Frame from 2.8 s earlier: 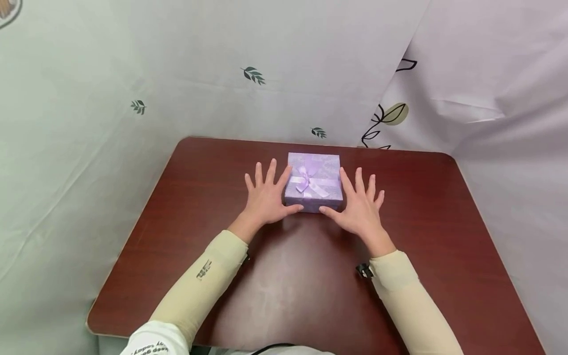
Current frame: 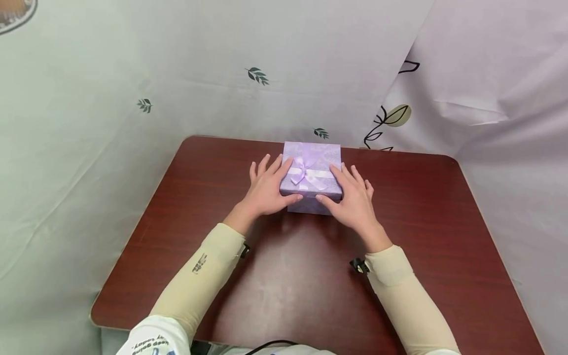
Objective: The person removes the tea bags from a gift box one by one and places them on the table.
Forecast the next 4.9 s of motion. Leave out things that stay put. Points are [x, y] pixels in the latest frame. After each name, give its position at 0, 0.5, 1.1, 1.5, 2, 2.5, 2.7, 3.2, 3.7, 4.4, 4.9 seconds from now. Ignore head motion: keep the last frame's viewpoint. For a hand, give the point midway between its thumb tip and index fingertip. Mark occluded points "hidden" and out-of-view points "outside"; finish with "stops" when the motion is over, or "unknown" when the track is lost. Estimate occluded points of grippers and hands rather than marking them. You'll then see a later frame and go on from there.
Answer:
purple gift box lid with bow: [311, 169] [300, 167] [284, 167] [270, 166] [252, 166] [239, 170] [236, 172] [232, 176] [234, 181] [236, 186] [235, 188]
left hand: [293, 177] [281, 176] [263, 176] [250, 175] unknown
right hand: [321, 182] [309, 180] [291, 180] [278, 178] [261, 178] [246, 182] [242, 184] [237, 187] [237, 191] [238, 196] [237, 197]

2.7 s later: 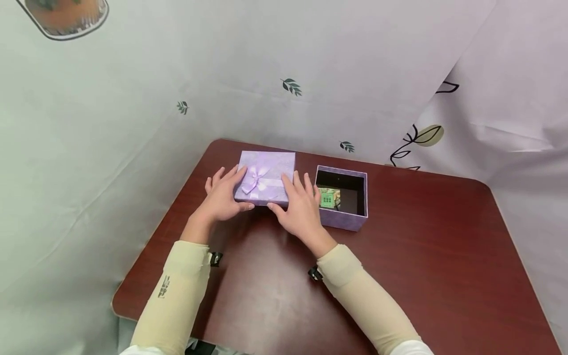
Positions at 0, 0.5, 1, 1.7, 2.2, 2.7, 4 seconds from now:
purple gift box lid with bow: [265, 177] [260, 181] [261, 186] [261, 191] [260, 193] [261, 193] [264, 195]
right hand: [271, 190] [264, 192] [263, 196] [263, 201] [262, 202] [262, 204] [272, 186]

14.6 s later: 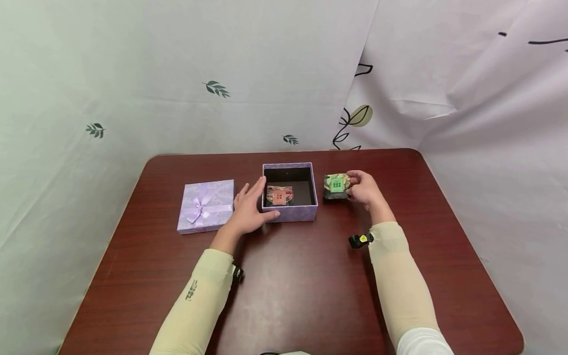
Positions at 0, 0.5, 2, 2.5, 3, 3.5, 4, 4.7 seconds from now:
right hand: [346, 182] [346, 185] [349, 185] [350, 180] [345, 174] [330, 169] [318, 166] [300, 171]

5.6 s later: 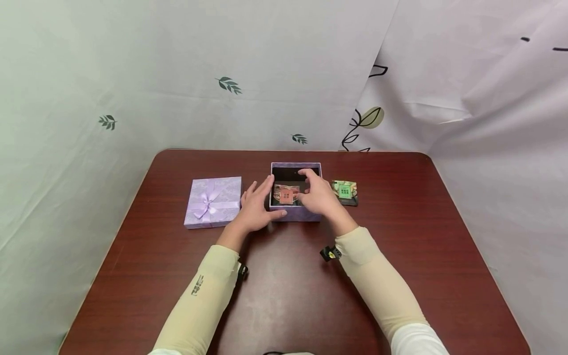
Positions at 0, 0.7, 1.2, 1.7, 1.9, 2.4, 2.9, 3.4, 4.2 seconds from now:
right hand: [294, 183] [290, 187] [288, 190] [288, 190] [288, 190] [286, 190] [284, 191] [285, 191] [290, 183]

